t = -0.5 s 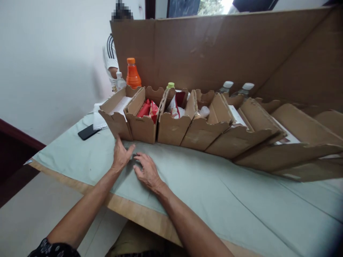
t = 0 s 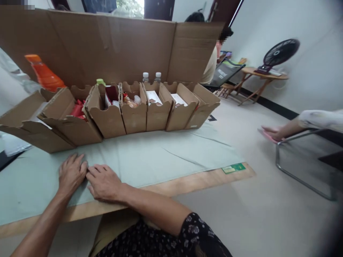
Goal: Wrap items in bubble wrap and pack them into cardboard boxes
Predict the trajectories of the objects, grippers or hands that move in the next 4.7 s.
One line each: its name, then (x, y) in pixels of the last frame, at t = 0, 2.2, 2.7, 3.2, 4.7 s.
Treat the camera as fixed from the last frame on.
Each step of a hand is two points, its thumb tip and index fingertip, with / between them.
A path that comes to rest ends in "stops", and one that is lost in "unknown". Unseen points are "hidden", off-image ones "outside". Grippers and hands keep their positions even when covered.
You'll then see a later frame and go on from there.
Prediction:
cardboard box with red packets: (204, 106) (203, 107) (205, 99) stops
bubble wrap sheet: hidden hidden hidden (187, 118) (149, 157)
right hand: (85, 187)/(87, 176) (197, 112)/(197, 108) (203, 110)/(200, 108) (202, 116)/(199, 114) (171, 152)/(169, 153)

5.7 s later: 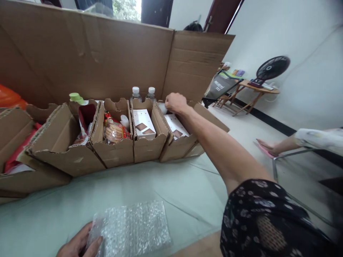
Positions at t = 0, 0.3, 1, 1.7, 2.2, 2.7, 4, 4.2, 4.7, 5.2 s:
bubble wrap sheet: (130, 252) (133, 250) (133, 250) (101, 241) (67, 243) stops
bubble wrap sheet: (162, 109) (195, 99) (111, 256) (132, 231) (130, 227) stops
bubble wrap sheet: hidden hidden hidden hidden hidden hidden (110, 226) (103, 225) hidden hidden
bubble wrap sheet: (125, 121) (125, 121) (125, 121) (125, 121) (125, 121) (125, 121) hidden (126, 93) (127, 216) (124, 216)
right hand: (168, 103)/(168, 103) (227, 96)/(222, 106) (139, 237)/(138, 202) (158, 153)/(150, 150) (136, 133)/(141, 138) (143, 129)/(150, 136) unknown

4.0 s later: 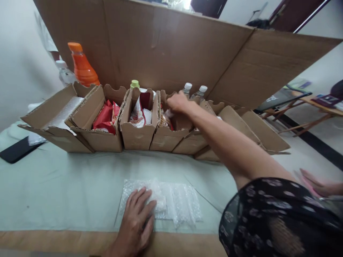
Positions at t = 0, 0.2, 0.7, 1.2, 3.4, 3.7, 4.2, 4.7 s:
bubble wrap sheet: hidden (198, 90) (165, 195) (158, 194) hidden hidden hidden hidden
bubble wrap sheet: (147, 116) (147, 116) (147, 116) hidden (149, 194) (150, 194) hidden hidden
bubble wrap sheet: hidden hidden hidden hidden hidden (98, 112) (158, 199) (139, 197)
left hand: (146, 211)/(156, 202) (147, 212)/(154, 199) (168, 223)/(172, 204) (168, 223)/(171, 204) (145, 207)/(151, 192) (144, 208)/(148, 193) (155, 214)/(161, 198) (84, 182)/(93, 166)

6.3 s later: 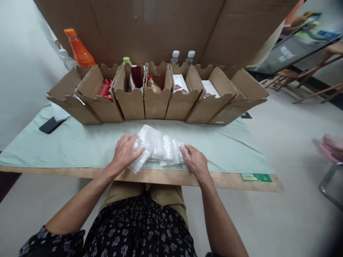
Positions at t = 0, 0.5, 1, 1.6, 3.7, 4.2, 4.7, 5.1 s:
cardboard box with red packets: (244, 95) (244, 95) (244, 95) (244, 95) (233, 125) (219, 122) (217, 121) (219, 115)
bubble wrap sheet: (147, 145) (146, 147) (99, 149) (37, 111) (57, 124) stops
left hand: (140, 147)/(137, 138) (144, 148)/(133, 133) (93, 154)/(81, 139) (47, 122)/(27, 121) (145, 155)/(144, 145) (161, 151)/(159, 137) unknown
right hand: (181, 147)/(182, 147) (163, 151)/(172, 139) (109, 148)/(107, 129) (33, 98)/(17, 88) (213, 115)/(213, 118) (281, 124)/(284, 118) (229, 135)/(236, 129) (219, 141)/(225, 135)

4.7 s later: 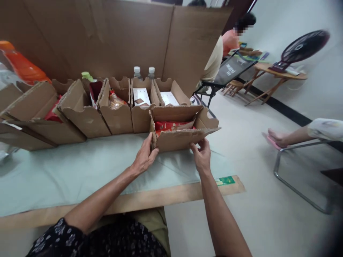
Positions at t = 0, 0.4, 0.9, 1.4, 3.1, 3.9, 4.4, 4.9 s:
cardboard box with red packets: (181, 130) (183, 125) (179, 122) (181, 125) (164, 128) stops
bubble wrap sheet: hidden hidden hidden hidden outside (12, 171) outside outside
right hand: (190, 143)/(196, 136) (185, 149)/(190, 143) (184, 149)/(186, 144) (185, 150)/(188, 149) (109, 172)/(107, 164) (0, 165)/(12, 167) (2, 153)/outside outside

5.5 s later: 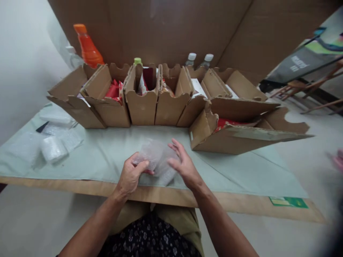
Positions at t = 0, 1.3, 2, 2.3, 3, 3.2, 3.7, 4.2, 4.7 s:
bubble wrap sheet: (156, 161) (158, 168) (158, 164) (160, 164) (160, 165) (161, 163) (164, 167) (161, 165) (157, 162)
left hand: (149, 159)/(149, 157) (138, 170)/(137, 162) (126, 162)/(129, 155) (133, 161)/(133, 150) (138, 176)/(143, 166) (139, 177)/(146, 170) (142, 155)/(154, 150) (156, 193)/(162, 190) (149, 180)/(148, 165)
right hand: (167, 156)/(169, 141) (237, 145)/(280, 133) (188, 161)/(186, 154) (186, 161)/(186, 148) (191, 176)/(180, 168) (188, 172)/(181, 171) (161, 210)/(160, 190) (169, 189)/(164, 189) (165, 186)/(160, 182)

